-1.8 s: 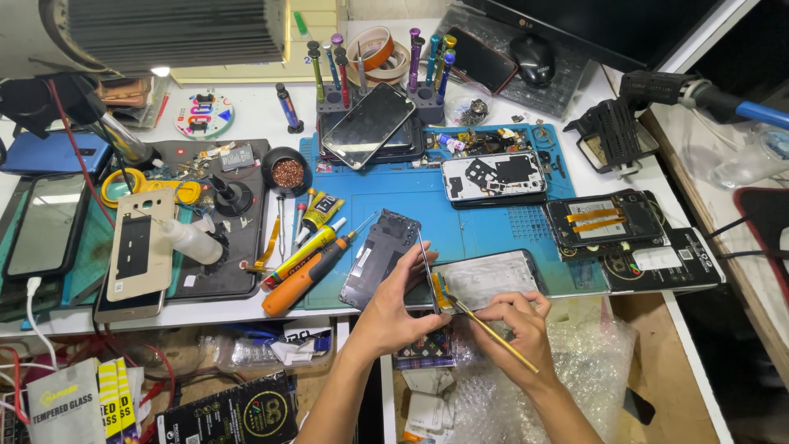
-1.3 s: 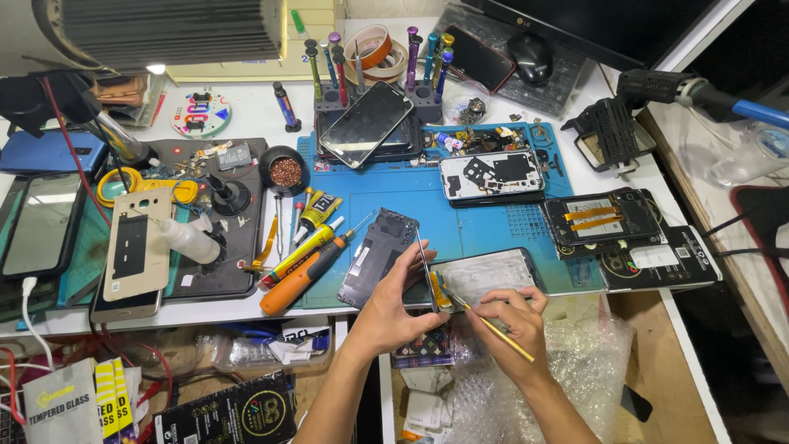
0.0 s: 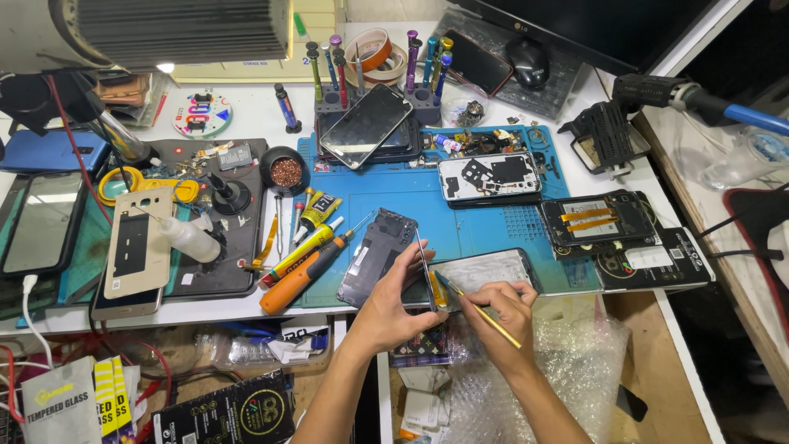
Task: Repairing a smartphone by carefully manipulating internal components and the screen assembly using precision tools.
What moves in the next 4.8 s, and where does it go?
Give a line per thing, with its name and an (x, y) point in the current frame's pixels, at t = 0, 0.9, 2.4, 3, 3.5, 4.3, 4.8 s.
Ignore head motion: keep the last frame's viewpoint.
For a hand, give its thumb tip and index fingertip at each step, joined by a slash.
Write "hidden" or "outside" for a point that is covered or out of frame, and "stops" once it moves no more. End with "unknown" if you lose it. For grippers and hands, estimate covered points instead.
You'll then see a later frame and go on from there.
gold-handled precision knife: (489, 319) (514, 302) (477, 289) (466, 276) (465, 272) (484, 331) (476, 319)
right hand: (460, 301)/(465, 305) (481, 293)/(502, 306) (463, 289)/(472, 297) (459, 287)/(464, 287) (462, 285)/(458, 284) (469, 324)/(470, 318) (460, 310)/(461, 307)

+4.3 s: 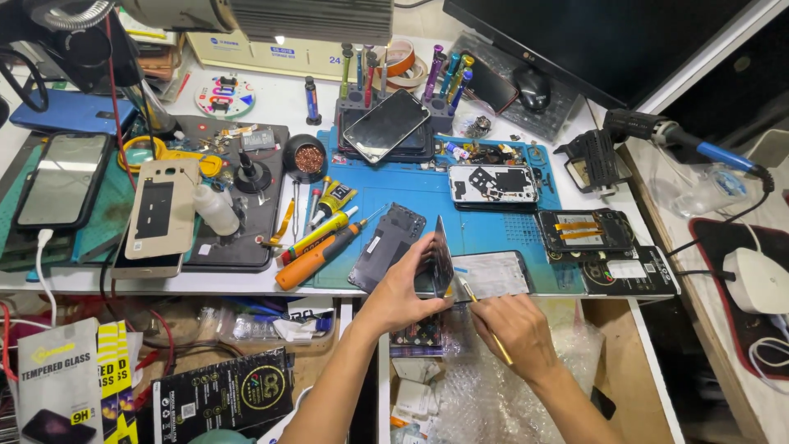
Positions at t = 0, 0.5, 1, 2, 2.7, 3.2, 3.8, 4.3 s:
gold-handled precision knife: (486, 321) (479, 310) (476, 322) (474, 324) (473, 320) (484, 315) (497, 252) (480, 245)
right hand: (471, 314)/(474, 308) (464, 301)/(466, 298) (460, 303)/(462, 303) (459, 305)/(462, 306) (461, 301)/(463, 304) (472, 298)/(476, 304) (475, 256)/(488, 253) (467, 255)/(471, 248)

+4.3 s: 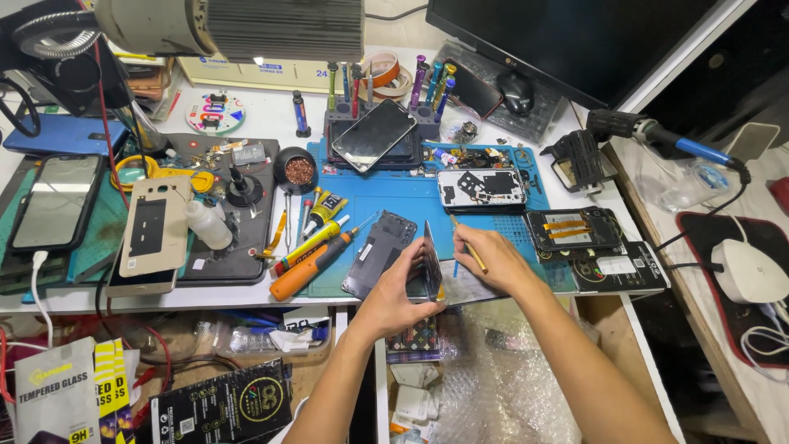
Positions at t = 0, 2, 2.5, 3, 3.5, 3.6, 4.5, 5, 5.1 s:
gold-handled precision knife: (470, 248) hidden hidden hidden (469, 294) (475, 299) (472, 307) (465, 299) (467, 296)
left hand: (441, 308)/(425, 236) (463, 287)/(444, 235) (460, 293)/(439, 239) (449, 300)/(432, 243) (440, 297)/(429, 242) (439, 300)/(430, 242) (450, 290)/(429, 240) (441, 295)/(427, 242) (441, 298)/(428, 243)

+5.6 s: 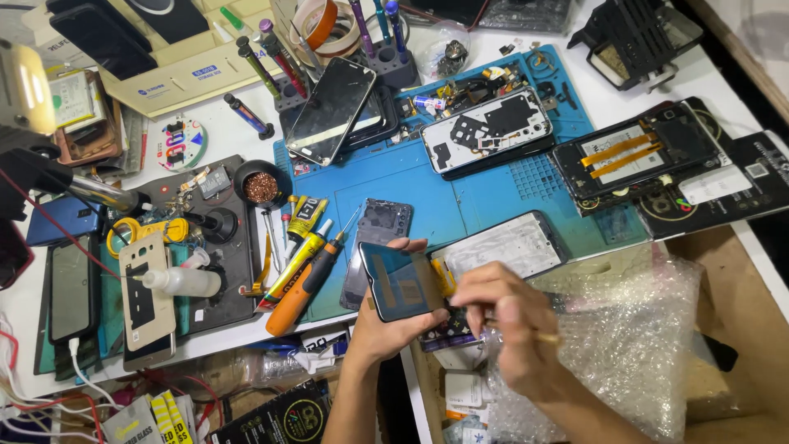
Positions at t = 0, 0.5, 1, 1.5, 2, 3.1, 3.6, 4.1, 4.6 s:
gold-handled precision knife: (528, 332) (545, 328) (510, 360) (498, 371) (516, 333) (498, 347) (494, 339) (523, 345) (475, 372)
right hand: (501, 303)/(460, 312) (527, 331)/(513, 325) (500, 360)/(498, 352) (481, 367)/(481, 357) (494, 329)/(486, 333) (477, 341)/(478, 344) (478, 333)/(470, 327) (511, 345)/(479, 319) (471, 383)/(463, 369)

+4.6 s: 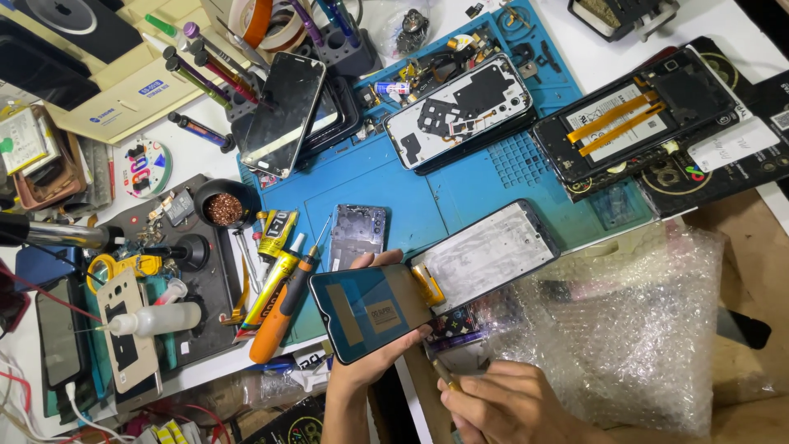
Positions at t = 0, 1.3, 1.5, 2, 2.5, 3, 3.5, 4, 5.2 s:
right hand: (458, 410)/(446, 397) (446, 397)/(439, 388) (448, 391)/(441, 381) (445, 390)/(451, 386) (440, 384)/(442, 378) stops

